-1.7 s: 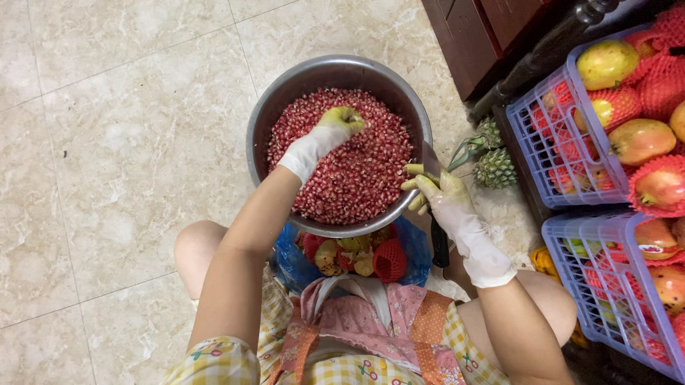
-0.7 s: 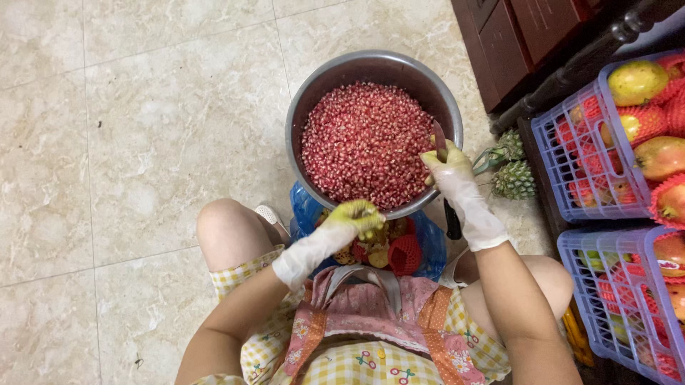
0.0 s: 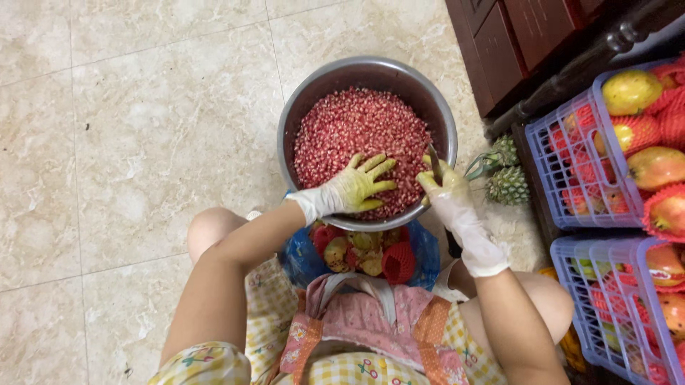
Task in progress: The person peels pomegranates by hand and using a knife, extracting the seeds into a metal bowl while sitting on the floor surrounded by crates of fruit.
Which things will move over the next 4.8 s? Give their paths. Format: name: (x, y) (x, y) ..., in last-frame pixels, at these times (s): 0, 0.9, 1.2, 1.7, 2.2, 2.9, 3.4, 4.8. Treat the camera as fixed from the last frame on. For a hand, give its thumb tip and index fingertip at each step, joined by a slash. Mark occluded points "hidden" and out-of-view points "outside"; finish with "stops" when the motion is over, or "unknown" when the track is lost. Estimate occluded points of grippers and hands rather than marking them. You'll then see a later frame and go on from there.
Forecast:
black-handled knife: (440, 182) (450, 189) (421, 163) (457, 194) (488, 194) (537, 214) (537, 214) (429, 182)
spotted yellow-red pomegranate: hidden hidden hidden outside outside outside (552, 263) (384, 189)
red foam net sleeve: hidden hidden hidden outside outside outside (496, 237) (351, 272)
left hand: (380, 205)/(394, 185) (360, 158)/(346, 114) (369, 171)/(379, 143) (441, 186)/(446, 159) (476, 207)/(484, 191) (530, 255)/(541, 231) (463, 247)/(452, 195) (361, 179)/(379, 162)
right hand: (421, 177)/(423, 161) (437, 167)/(442, 155) (401, 169)/(436, 136) (579, 181)/(612, 164) outside outside (510, 224)/(490, 211) (408, 214)/(441, 168)

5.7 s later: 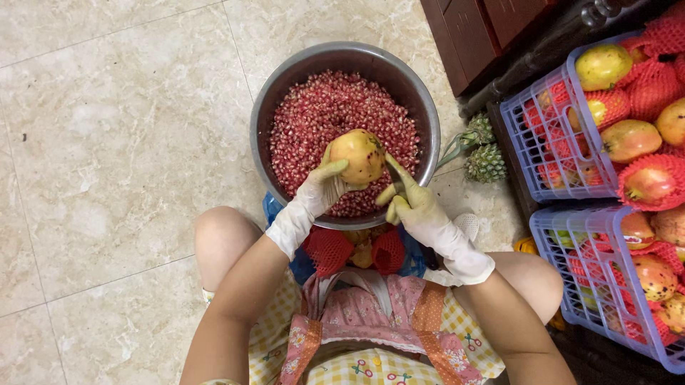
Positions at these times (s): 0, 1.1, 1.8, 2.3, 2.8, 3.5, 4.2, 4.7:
black-handled knife: (398, 187) (402, 183) (412, 183) (401, 177) (402, 186) (392, 186) (387, 169) (405, 207)
spotted yellow-red pomegranate: (356, 157) (356, 158) (364, 164) (366, 159) (362, 174) (360, 166) (355, 156) (357, 162)
left hand: (343, 162)/(352, 137) (336, 157)/(341, 133) (345, 162)/(344, 132) (358, 161)/(349, 134) (341, 153)/(365, 153) (369, 161)/(354, 142) (371, 173)/(349, 135) (377, 168)/(349, 142)
right hand: (395, 200)/(390, 157) (381, 193)/(377, 154) (394, 191)/(387, 154) (395, 184)/(389, 160) (397, 194)/(389, 165) (380, 183)/(390, 149) (388, 177)/(381, 150) (391, 161)/(376, 152)

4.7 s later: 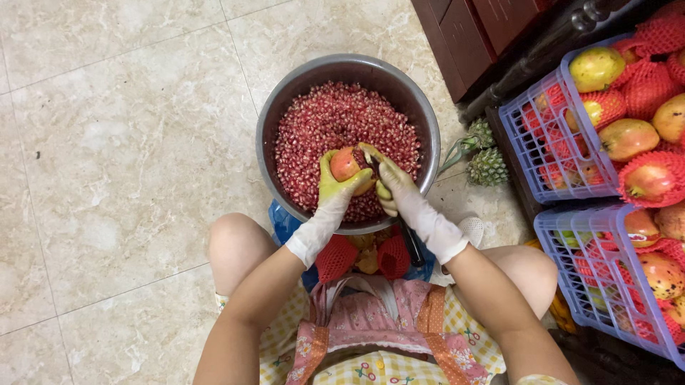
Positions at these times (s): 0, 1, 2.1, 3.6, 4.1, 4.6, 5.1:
black-handled knife: (396, 209) hidden (412, 226) (376, 183) (385, 186) (381, 184) (377, 181)
spotted yellow-red pomegranate: (349, 168) (291, 145) (291, 145) (341, 156) (348, 165) (348, 162) (351, 159)
round pomegranate peel cap: (369, 171) (364, 167) (361, 158) hidden hidden hidden hidden
left hand: (369, 173)/(342, 150) (368, 169)/(360, 145) (354, 156)/(352, 157) (341, 154)/(327, 130) (352, 162)/(349, 142) (336, 150)/(348, 143) (357, 164)/(341, 132)
right hand: (382, 166)/(367, 159) (380, 172)/(372, 159) (384, 178)/(385, 154) (377, 190)/(369, 166) (376, 194)/(375, 159) (385, 187)/(381, 158) (369, 187)/(369, 157)

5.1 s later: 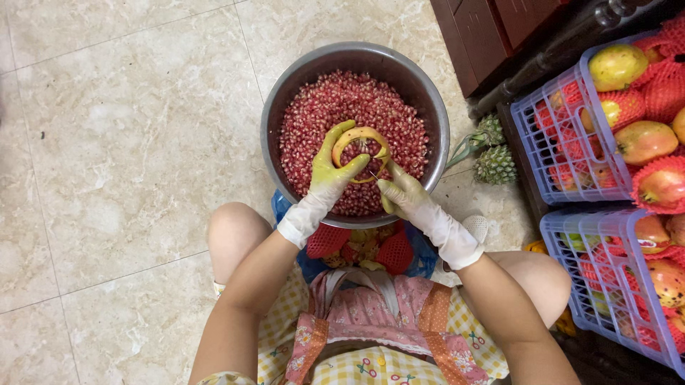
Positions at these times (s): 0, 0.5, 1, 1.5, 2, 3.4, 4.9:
black-handled knife: (385, 178) (393, 179) (399, 212) (389, 183) (385, 185) (397, 211) (399, 213)
left hand: (366, 159)/(351, 126) (343, 145)/(366, 152) (359, 156)/(345, 124) (352, 154)/(355, 136) (351, 146)/(338, 131) (359, 154)/(338, 127) (341, 140)/(341, 124)
right hand: (378, 183)/(378, 152) (391, 183)/(387, 151) (382, 183)/(374, 158) (380, 190)/(381, 157) (380, 188)/(375, 160) (379, 184)/(372, 158) (380, 179)/(368, 157)

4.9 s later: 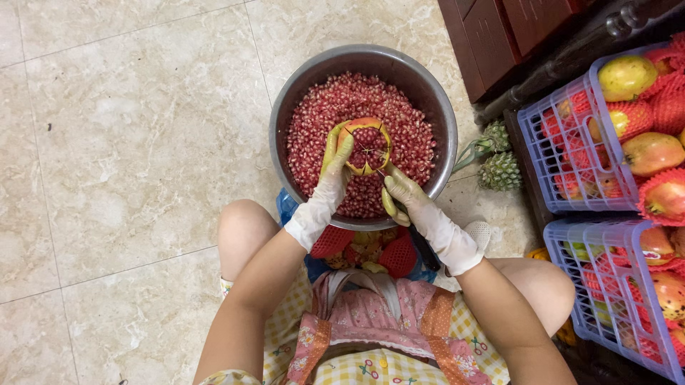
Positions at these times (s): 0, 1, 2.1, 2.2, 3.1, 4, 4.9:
black-handled knife: (405, 214) (424, 210) (410, 204) (409, 204) (408, 213) (435, 151) (376, 158)
spotted yellow-red pomegranate: (363, 147) (366, 156) (375, 170) (373, 168) (365, 150) (368, 118) (375, 112)
left hand: (349, 139)/(349, 124) (366, 144)/(363, 136) (377, 152)/(373, 145) (369, 148)/(372, 143) (361, 146)/(349, 126) (365, 117)/(362, 113) (357, 119)/(372, 114)
right hand: (388, 180)/(375, 158) (408, 158)/(403, 147) (387, 150)/(382, 153) (392, 148)/(385, 156) (371, 178)/(392, 135) (443, 142)/(436, 131) (390, 172)/(381, 170)

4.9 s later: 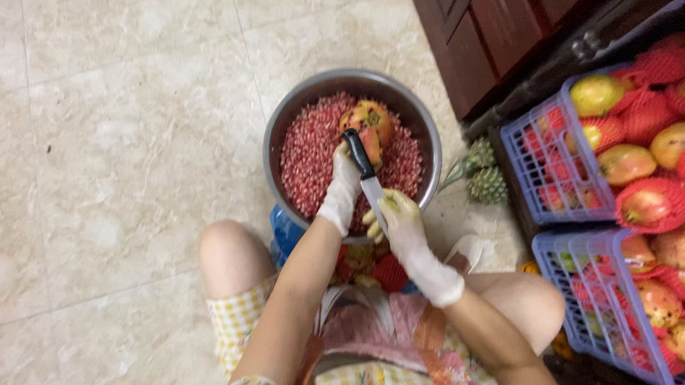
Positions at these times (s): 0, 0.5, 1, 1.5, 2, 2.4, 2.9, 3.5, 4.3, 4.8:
black-handled knife: (367, 178) (379, 174) (381, 168) (403, 159) (418, 142) (384, 169) (395, 168) (400, 171) (413, 157) (388, 189)
spotted yellow-red pomegranate: (366, 130) (365, 130) (367, 127) (372, 124) (367, 136) (369, 144) stops
left hand: (349, 137)/(363, 132) (354, 140)/(365, 133) (361, 147)/(369, 142) (363, 148)/(373, 139) (357, 139)/(363, 136) (350, 134)/(361, 130) (369, 155)/(366, 143) (383, 154)/(373, 140) (358, 138)/(373, 135) (357, 139)/(368, 135)
right hand: (380, 192)/(373, 189) (387, 195)/(379, 195) (391, 191)/(383, 189) (398, 185)/(392, 184) (404, 174)/(398, 170) (390, 190)/(381, 194) (400, 188)/(387, 188) (407, 188)/(395, 188) (414, 188)/(407, 181) (393, 198)/(385, 191)

